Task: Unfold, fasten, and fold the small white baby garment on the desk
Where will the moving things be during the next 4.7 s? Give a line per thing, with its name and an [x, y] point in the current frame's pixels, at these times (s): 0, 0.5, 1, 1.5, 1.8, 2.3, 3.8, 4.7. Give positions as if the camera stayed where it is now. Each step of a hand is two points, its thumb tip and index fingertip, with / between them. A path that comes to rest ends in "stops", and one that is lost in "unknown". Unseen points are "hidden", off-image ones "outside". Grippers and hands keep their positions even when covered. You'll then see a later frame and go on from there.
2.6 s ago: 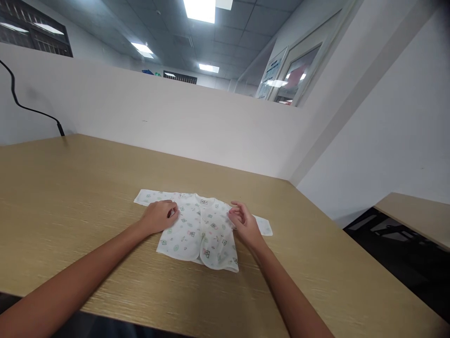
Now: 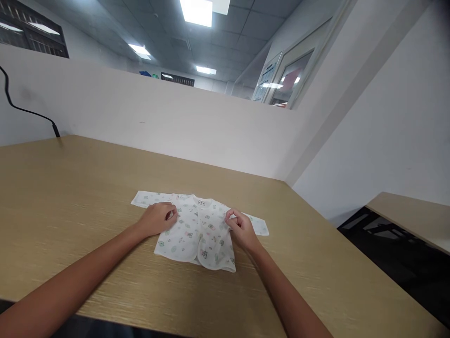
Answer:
left hand: [176, 214]/[173, 219] [175, 215]/[173, 219] [175, 215]/[174, 219] [174, 215]/[174, 219] [174, 215]/[174, 219] [174, 216]/[174, 220] [180, 224]/[189, 212] [194, 236]/[196, 217]
right hand: [225, 218]/[227, 221] [221, 221]/[221, 204] [225, 214]/[228, 232] [230, 211]/[241, 225] [230, 211]/[237, 226] [227, 214]/[227, 198] [220, 220]/[215, 208] [202, 230]/[201, 214]

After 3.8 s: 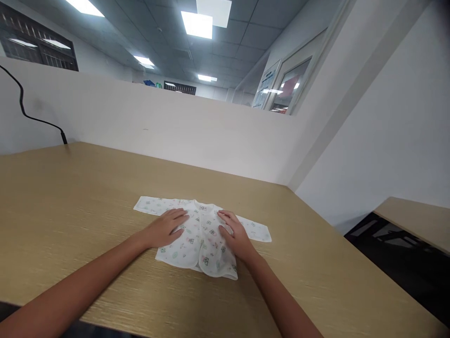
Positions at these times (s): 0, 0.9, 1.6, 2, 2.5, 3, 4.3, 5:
left hand: [182, 230]/[191, 218] [196, 243]/[198, 223] [197, 215]/[200, 215] [198, 220]/[201, 221] [198, 220]/[201, 225] [200, 220]/[202, 223] [197, 221]/[198, 224] [196, 227]/[199, 225]
right hand: [222, 226]/[217, 214] [204, 236]/[203, 220] [206, 219]/[201, 216] [206, 219]/[203, 220] [206, 220]/[202, 215] [206, 221]/[206, 223] [206, 221]/[205, 224] [211, 228]/[201, 220]

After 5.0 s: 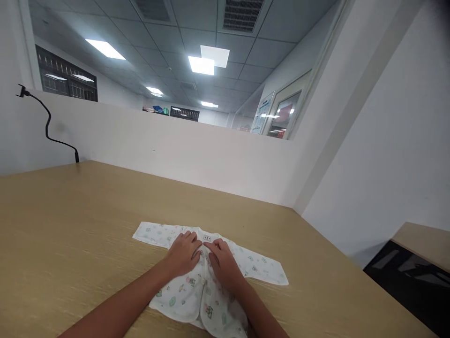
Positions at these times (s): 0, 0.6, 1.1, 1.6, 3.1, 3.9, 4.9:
left hand: [199, 252]/[201, 250] [203, 260]/[205, 263] [205, 261]/[206, 262] [202, 262]/[203, 263] [201, 261]/[201, 259] [208, 258]/[202, 262] [208, 256]/[203, 264]
right hand: [214, 254]/[203, 245] [211, 262]/[208, 264] [211, 263]/[209, 264] [211, 264]/[209, 266] [210, 262]/[209, 260] [210, 259]/[211, 271] [212, 256]/[206, 269]

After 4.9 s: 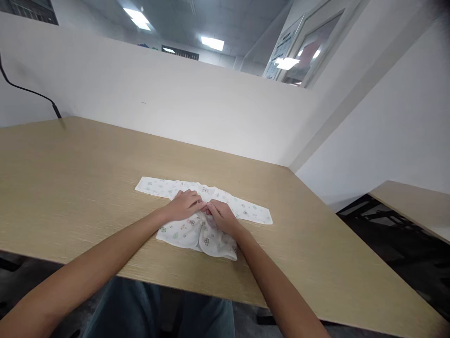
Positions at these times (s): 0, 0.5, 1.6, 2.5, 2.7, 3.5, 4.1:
left hand: [205, 203]/[201, 210] [205, 203]/[201, 210] [206, 205]/[201, 209] [206, 205]/[201, 209] [206, 204]/[201, 209] [213, 214]/[207, 208] [214, 212]/[214, 205]
right hand: [209, 203]/[204, 213] [209, 203]/[204, 213] [210, 203]/[206, 214] [209, 203]/[207, 214] [209, 203]/[208, 215] [207, 206]/[211, 217] [209, 204]/[215, 227]

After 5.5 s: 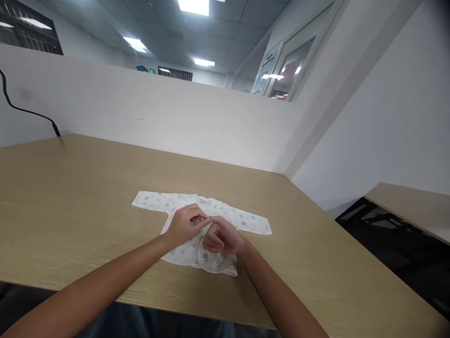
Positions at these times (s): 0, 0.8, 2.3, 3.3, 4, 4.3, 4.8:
left hand: [211, 219]/[207, 222] [210, 219]/[211, 213] [212, 219]/[211, 216] [211, 216]/[210, 212] [213, 219]/[213, 218] [213, 219]/[210, 220] [213, 218]/[209, 218]
right hand: [210, 217]/[223, 243] [209, 216]/[220, 243] [209, 215]/[217, 243] [209, 211]/[205, 242] stops

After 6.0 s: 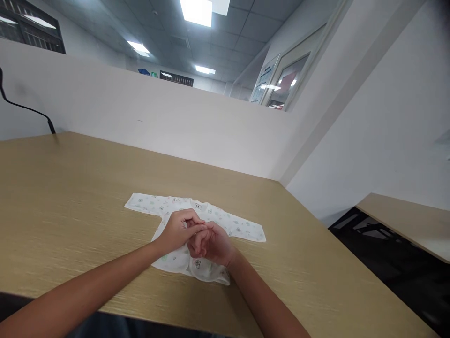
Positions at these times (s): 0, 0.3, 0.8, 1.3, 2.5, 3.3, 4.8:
left hand: [207, 225]/[201, 229] [207, 225]/[206, 219] [207, 225]/[206, 225] [206, 224]/[198, 229] [206, 224]/[199, 228] [203, 222]/[207, 220] [204, 223]/[205, 219]

